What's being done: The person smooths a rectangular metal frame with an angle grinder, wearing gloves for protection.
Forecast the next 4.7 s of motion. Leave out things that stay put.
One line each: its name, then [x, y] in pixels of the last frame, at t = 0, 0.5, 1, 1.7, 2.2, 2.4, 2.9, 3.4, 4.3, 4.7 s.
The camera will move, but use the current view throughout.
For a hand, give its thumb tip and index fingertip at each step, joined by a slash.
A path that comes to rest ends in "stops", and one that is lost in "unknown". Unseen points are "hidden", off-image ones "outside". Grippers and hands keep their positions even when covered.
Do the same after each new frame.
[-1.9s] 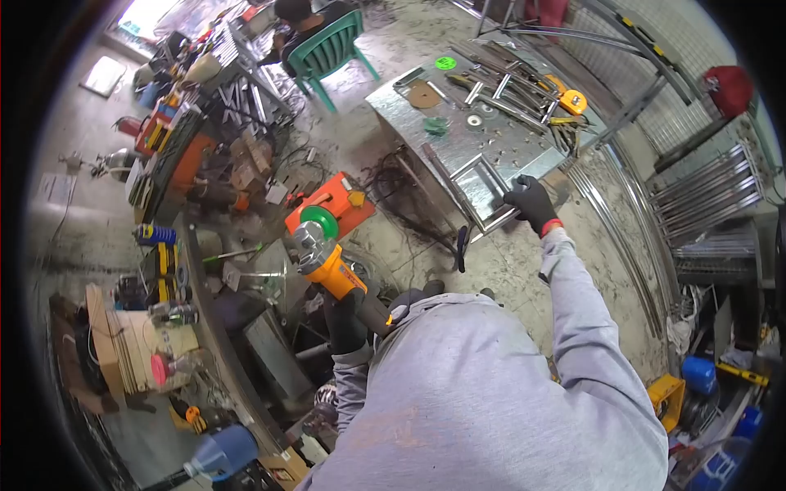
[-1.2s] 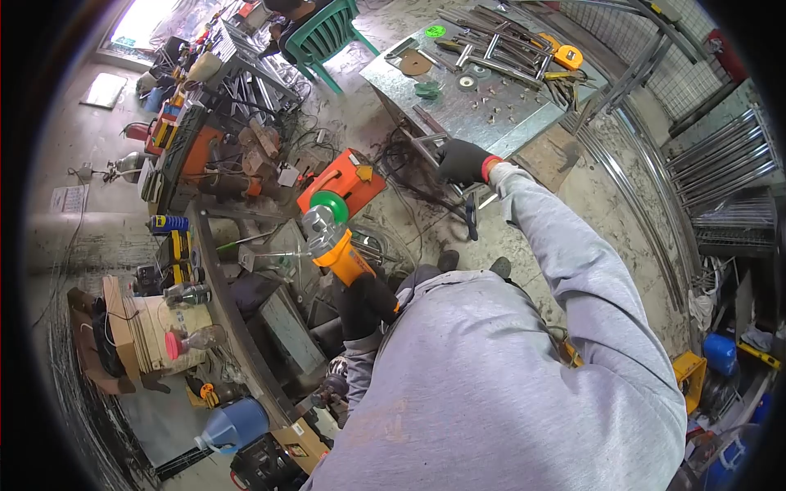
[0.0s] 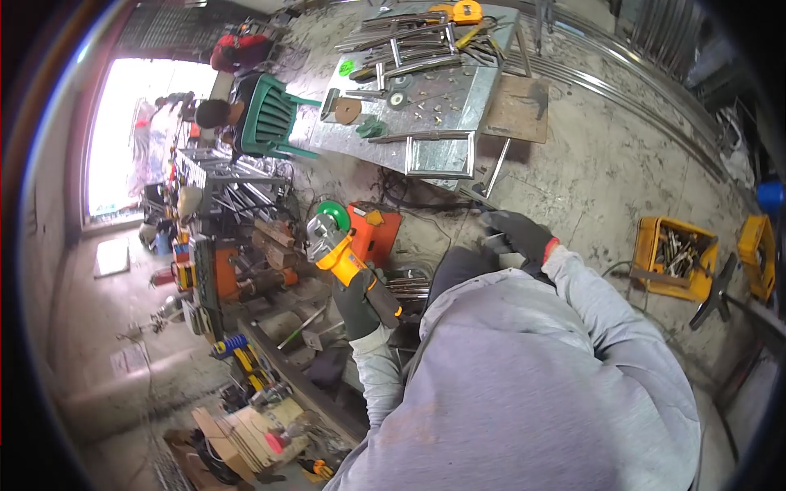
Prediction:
orange angle grinder with green disc: [341, 259] [393, 154] [428, 144] [421, 152] [427, 162] [428, 162] [427, 159] [425, 164] [425, 145] [437, 144]
rectangular steel tube frame: [440, 155] [456, 155] [457, 164] stops
left hand: [362, 273]/[354, 257] [387, 178]/[385, 158] [415, 161]/[418, 136] [406, 165]/[414, 139] [410, 175]/[423, 144] [409, 172]/[422, 145] [412, 174]/[419, 144] [407, 172]/[418, 147] [410, 169]/[411, 150] [420, 171]/[420, 155]
right hand: [493, 213]/[487, 218] [398, 198]/[408, 167] [409, 177]/[413, 164] [411, 193]/[413, 187] stops

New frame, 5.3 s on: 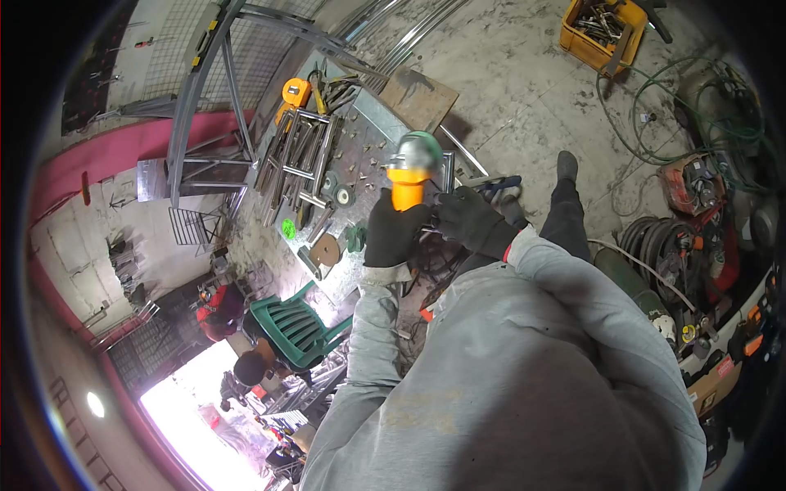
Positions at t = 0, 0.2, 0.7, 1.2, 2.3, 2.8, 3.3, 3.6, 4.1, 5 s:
orange angle grinder with green disc: [409, 180] [402, 183] [420, 193] [416, 190] [426, 195] [418, 196] [415, 201] [404, 200] [396, 172] [394, 162]
left hand: [431, 216]/[411, 202] [418, 210]/[400, 202] [433, 220]/[413, 209] [431, 217]/[407, 206] [435, 219]/[410, 209] [432, 220]/[408, 212] [427, 225]/[403, 207] [421, 221]/[395, 210] [410, 219]/[408, 211] [403, 213]/[403, 193]

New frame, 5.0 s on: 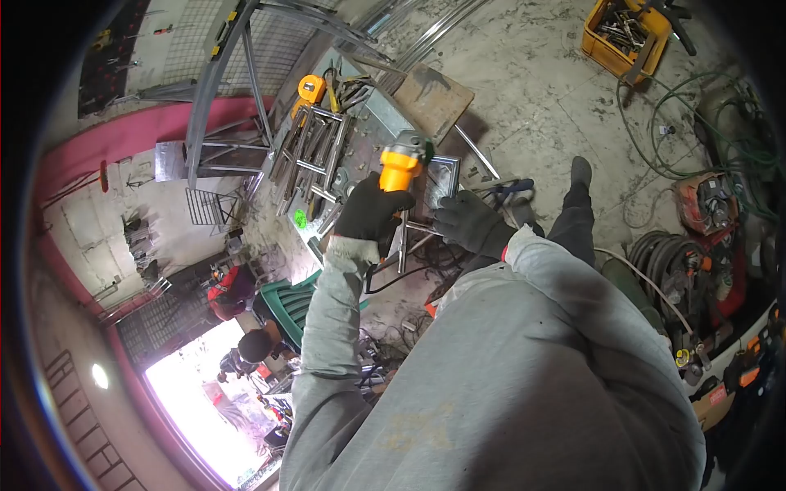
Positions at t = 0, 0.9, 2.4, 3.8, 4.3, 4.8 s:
orange angle grinder with green disc: [399, 166] [417, 190] [420, 199] [422, 206] [421, 209] [411, 189]
left hand: [405, 215]/[407, 197] [430, 217]/[408, 203] [433, 225]/[409, 211] [422, 234]/[403, 212] [424, 234]/[403, 220] [424, 228]/[404, 215]

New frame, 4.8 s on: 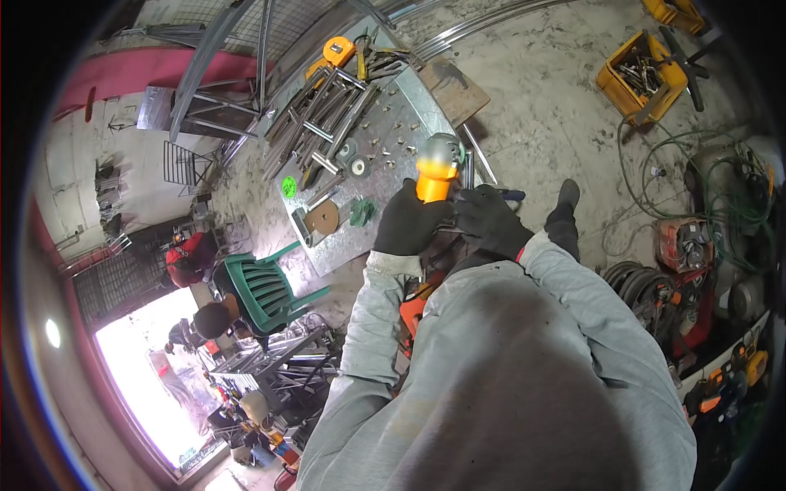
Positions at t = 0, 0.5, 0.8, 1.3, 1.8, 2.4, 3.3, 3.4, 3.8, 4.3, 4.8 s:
orange angle grinder with green disc: [436, 173] [452, 169] [417, 171] [410, 177] [432, 171] [433, 172] [432, 179] [406, 181] [360, 230] [348, 268] [345, 279]
rectangular steel tube frame: [458, 184] [436, 177] [450, 182] [448, 184] [456, 182] [459, 180] [457, 181] [447, 183] [440, 194] [443, 192] [466, 179]
left hand: [443, 215]/[421, 198] [450, 219]/[458, 203] [434, 212]/[423, 199] [428, 222]/[405, 204] [441, 204]/[418, 196] [442, 204]/[418, 193] [445, 211]/[423, 200] [420, 210]/[397, 204] [386, 252]/[379, 237] [367, 279]/[367, 271] [365, 290]/[357, 275]
right hand: [462, 233]/[459, 222] [462, 233]/[459, 222] [463, 232]/[460, 221] [462, 233]/[458, 221] [462, 232]/[458, 221] [462, 232]/[459, 220] [462, 234]/[457, 220] [464, 235]/[457, 220] [456, 217]/[459, 184] [470, 154]/[474, 163] [518, 143]/[509, 155]

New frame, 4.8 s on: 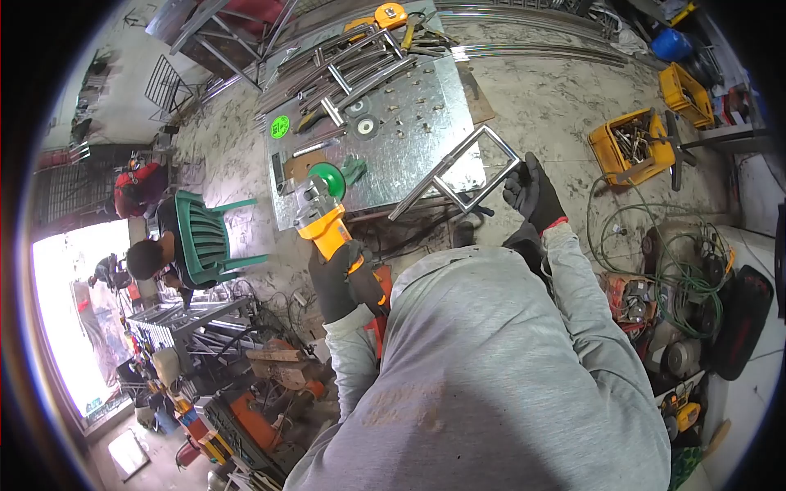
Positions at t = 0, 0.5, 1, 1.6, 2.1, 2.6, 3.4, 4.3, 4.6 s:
orange angle grinder with green disc: [325, 228] [341, 217] [337, 223] [346, 222] [347, 224] [354, 218] [371, 204] [603, 193] [546, 202]
left hand: [346, 246]/[338, 229] [362, 238]/[357, 224] [357, 242]/[352, 229] [361, 240]/[358, 227] [367, 245]/[363, 230] [371, 241]/[368, 227] [394, 226]/[383, 211] [451, 164]/[459, 145] [439, 161]/[431, 147]
right hand: [528, 155]/[516, 163] [527, 157]/[508, 160] [529, 161]/[511, 161] [531, 159]/[511, 154] [513, 174]/[518, 156] [512, 168]/[505, 161] [511, 200]/[502, 210] [588, 209]/[588, 202] [537, 232]/[550, 208]

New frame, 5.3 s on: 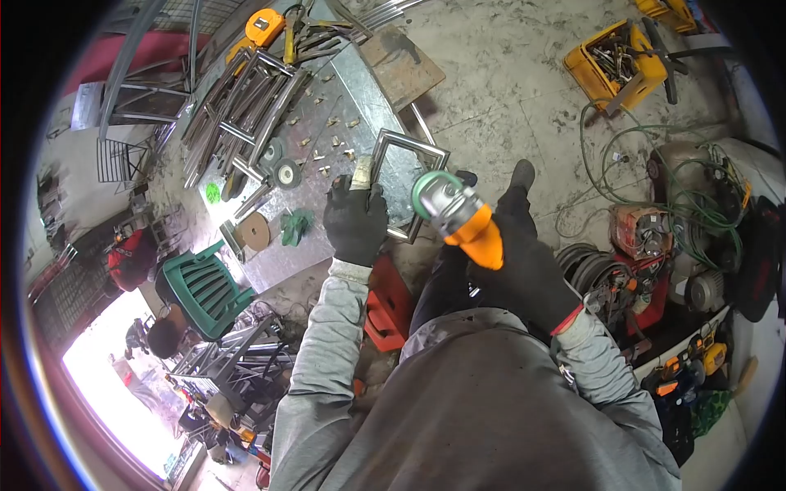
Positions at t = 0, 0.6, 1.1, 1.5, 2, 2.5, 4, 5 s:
orange angle grinder with green disc: [469, 227] [486, 212] [529, 199] [539, 157] [495, 137] [455, 123] [521, 153] [480, 142]
left hand: [376, 188]/[361, 183] [375, 187]/[361, 172] [374, 189]/[359, 166] [380, 182]/[363, 170] [380, 183]/[366, 171] [380, 182]/[364, 171] [385, 174]/[376, 147] [384, 177]/[373, 150]
right hand: [479, 262]/[490, 205] [477, 258]/[483, 223] [527, 234]/[521, 204] [549, 194]/[539, 175] [525, 172]/[507, 146] [489, 158]/[475, 132] [541, 185]/[520, 168] [512, 173]/[496, 138]

